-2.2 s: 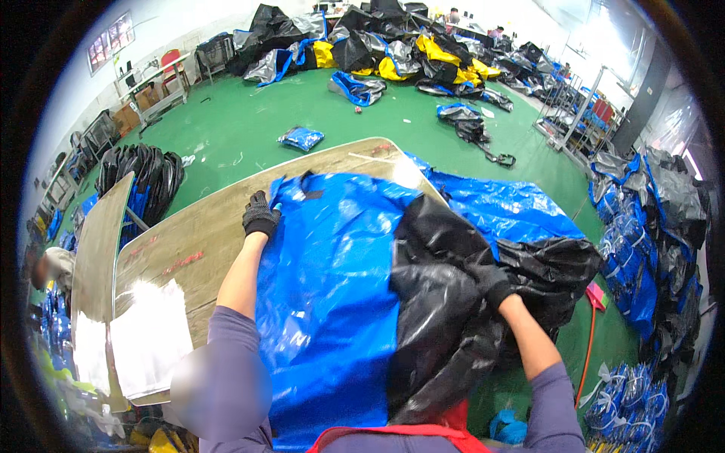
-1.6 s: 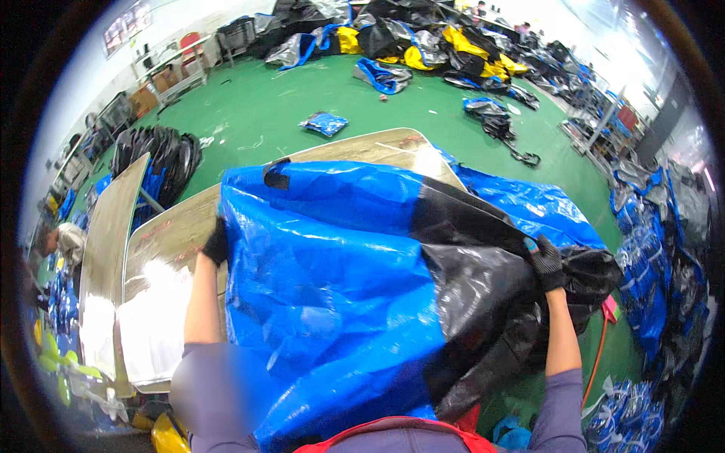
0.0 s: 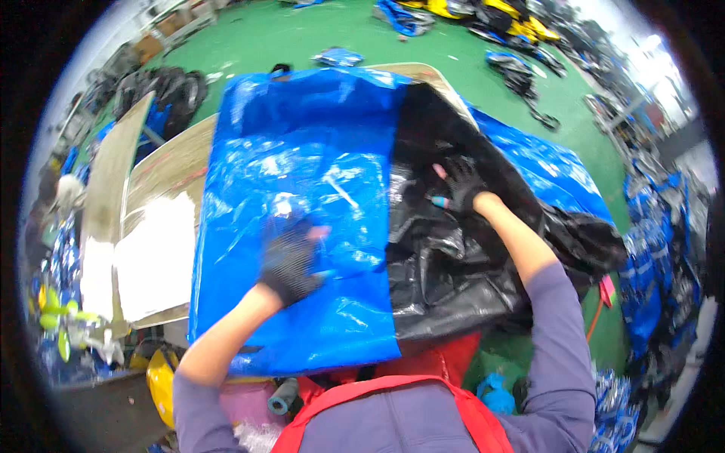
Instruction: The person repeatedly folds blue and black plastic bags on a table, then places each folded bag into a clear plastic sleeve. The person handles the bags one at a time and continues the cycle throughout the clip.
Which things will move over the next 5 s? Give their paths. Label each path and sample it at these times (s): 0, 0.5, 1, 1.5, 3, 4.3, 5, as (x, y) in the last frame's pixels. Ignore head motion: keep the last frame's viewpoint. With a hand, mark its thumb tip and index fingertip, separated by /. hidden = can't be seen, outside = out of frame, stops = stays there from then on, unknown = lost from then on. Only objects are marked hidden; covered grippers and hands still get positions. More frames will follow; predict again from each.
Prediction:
blue and black plastic bag: (357, 221) (349, 230) (358, 218) (361, 253) (376, 230) (363, 219) (381, 224)
left hand: (373, 278)/(377, 240) (196, 321)/(186, 309) (375, 209)/(376, 172) (239, 205)/(222, 186) (355, 165)/(351, 144) (199, 257)/(172, 234) (400, 262)/(414, 240)
right hand: (427, 202)/(430, 165) (440, 206)/(436, 169) (412, 122)/(408, 113) (441, 228)/(424, 220) (515, 183)/(524, 142) (452, 205)/(461, 202) (435, 213)/(443, 206)

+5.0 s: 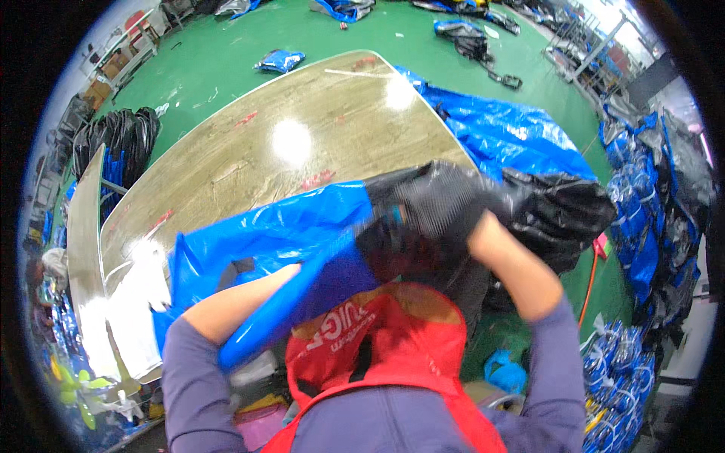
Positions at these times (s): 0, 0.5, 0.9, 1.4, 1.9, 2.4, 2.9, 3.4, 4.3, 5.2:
blue and black plastic bag: (340, 238) (330, 242) (332, 244) (340, 238) (354, 229) (312, 252) (349, 231) (320, 275) (304, 279) (368, 220)
left hand: (369, 272)/(381, 244) (200, 312)/(194, 294) (204, 307)/(187, 304) (323, 229)/(310, 188) (420, 224)/(399, 177) (412, 224)/(398, 183) (425, 241)/(407, 181) (353, 285)/(347, 242) (200, 326)/(213, 309) (411, 242)/(424, 201)
right hand: (393, 218)/(401, 207) (384, 175)/(397, 170) (390, 172)/(411, 168) (384, 178)/(401, 168) (471, 167)/(491, 147) (350, 221)/(331, 186) (504, 168)/(483, 156) (343, 291)/(327, 257) (304, 283)/(295, 259) (325, 271)/(320, 251)

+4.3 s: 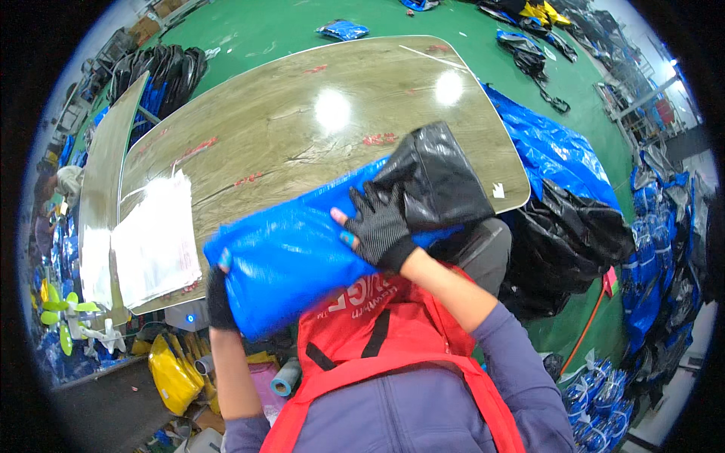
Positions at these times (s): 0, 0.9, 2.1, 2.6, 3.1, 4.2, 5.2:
blue and black plastic bag: (346, 232) (419, 191) (421, 211) (384, 183) (398, 212) (389, 257) (421, 231)
clear plastic sleeve: hidden hidden hidden hidden (156, 251) (160, 243) (268, 208)
clear plastic sleeve: hidden hidden hidden hidden hidden (164, 242) (268, 205)
clear plastic sleeve: hidden hidden hidden hidden hidden (169, 240) (266, 201)
left hand: (223, 257)/(239, 245) (459, 220)/(478, 185) (438, 172)/(451, 154) (366, 227)/(338, 205) (171, 224)/(168, 222) (180, 224)/(178, 224) (310, 220)/(305, 212)
right hand: (343, 237)/(339, 211) (362, 233)/(362, 212) (445, 240)/(446, 207) (430, 200)/(432, 185) (440, 211)/(435, 195) (436, 251)/(422, 234) (471, 219)/(462, 206)

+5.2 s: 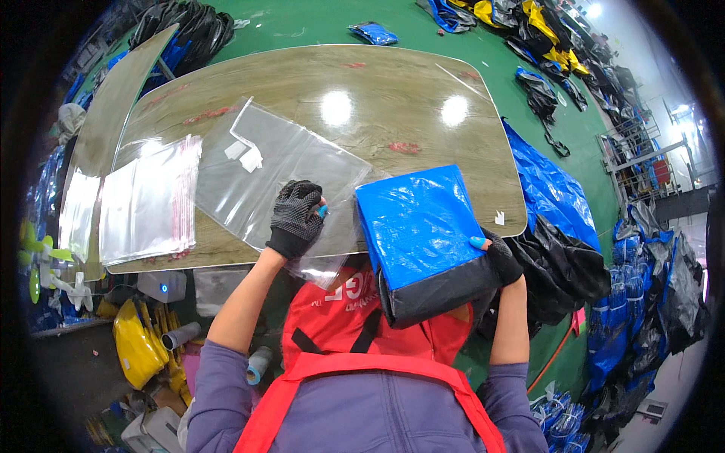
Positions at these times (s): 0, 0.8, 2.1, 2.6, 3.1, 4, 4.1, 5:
blue and black plastic bag: (425, 240) (339, 279) (344, 293) (335, 289) (330, 294) (348, 295) (358, 301) (364, 294)
clear plastic sleeve: (289, 187) (321, 164) (356, 191) (342, 192) (338, 186) (363, 200) (383, 221) (383, 211)
clear plastic sleeve: (283, 185) (318, 167) stops
left hand: (323, 209)/(319, 200) (314, 243)/(316, 224) (310, 240)/(276, 201) (309, 257)/(286, 228) (294, 249)/(287, 239) (314, 276)/(308, 256) (328, 310)/(319, 273) (331, 280)/(326, 253)
right hand: (475, 238)/(465, 225) (371, 202)/(370, 203) (410, 249)/(410, 244) (387, 273)/(387, 269) (403, 268)/(401, 274) (395, 277)/(391, 257) (398, 305)/(400, 262) (408, 322)/(421, 285)

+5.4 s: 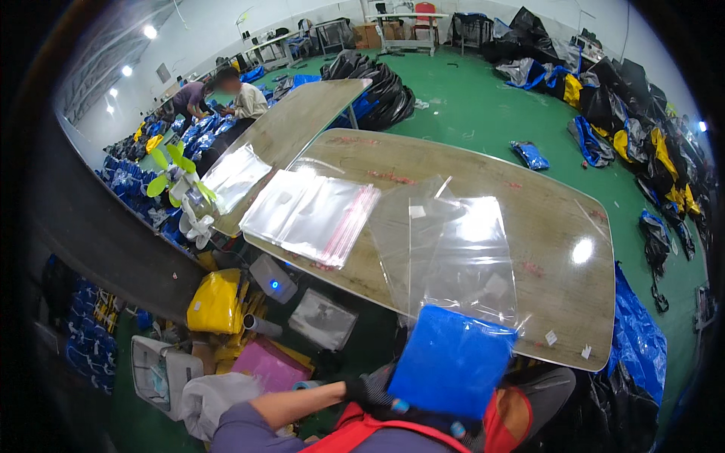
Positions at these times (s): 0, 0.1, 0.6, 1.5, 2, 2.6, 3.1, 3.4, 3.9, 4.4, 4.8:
blue and black plastic bag: (451, 368) (457, 366) (453, 377) (449, 384) (453, 384) (458, 386) (449, 382) (455, 388) (443, 387) (475, 372) (459, 370)
clear plastic sleeve: (470, 306) (474, 309) (494, 324) (480, 347) (461, 363) (469, 370) (463, 363) (460, 376) (448, 379) (456, 395) (445, 384)
left hand: (404, 403)/(416, 363) (413, 393)/(425, 361) (435, 377)/(446, 340) (429, 365)/(437, 346) (426, 352)/(430, 346) (428, 349)/(432, 341) (438, 346)/(442, 333) (434, 349)/(436, 342) (421, 368)/(421, 360) (452, 346)/(466, 306) (465, 327)/(464, 302)
right hand: (466, 415)/(473, 392) (467, 417)/(472, 393) (504, 405)/(500, 384) (484, 402)/(490, 382) (491, 393)/(491, 374) (487, 394)/(492, 372) (488, 390)/(494, 372) (500, 391)/(507, 375) (476, 398)/(486, 379) (537, 341)/(532, 333) (481, 360)/(509, 318)

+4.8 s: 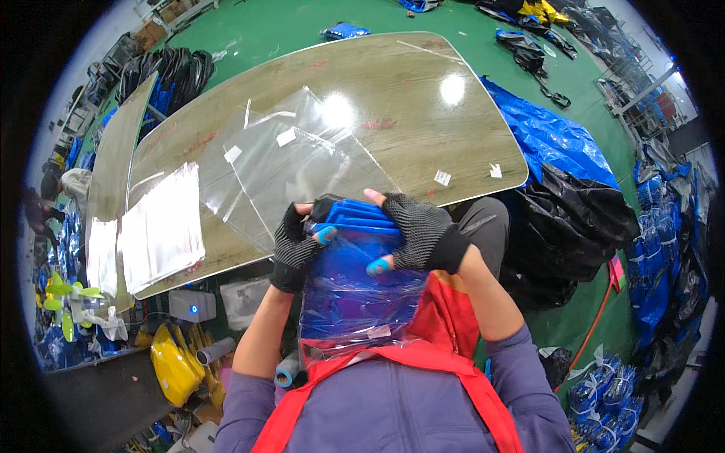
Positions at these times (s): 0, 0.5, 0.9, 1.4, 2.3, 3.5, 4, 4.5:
blue and black plastic bag: (360, 272) (358, 277) (361, 284) (365, 283) (374, 293) (362, 283) (363, 272) (359, 276)
clear plastic sleeve: (358, 294) (357, 295) (359, 299) (364, 297) (369, 308) (359, 294) (361, 286) (358, 282)
left hand: (332, 228)/(318, 204) (313, 247)/(319, 237) (328, 249)/(334, 246) (340, 261)/(338, 248) (360, 272)/(369, 257) (336, 236)/(341, 222) (312, 223)/(319, 217) (308, 209)/(310, 212)
right hand: (373, 250)/(376, 188) (360, 234)/(371, 199) (363, 244)/(362, 200) (375, 242)/(378, 193) (410, 265)/(383, 210) (355, 227)/(355, 206) (417, 219)/(415, 210) (412, 219)/(411, 216)

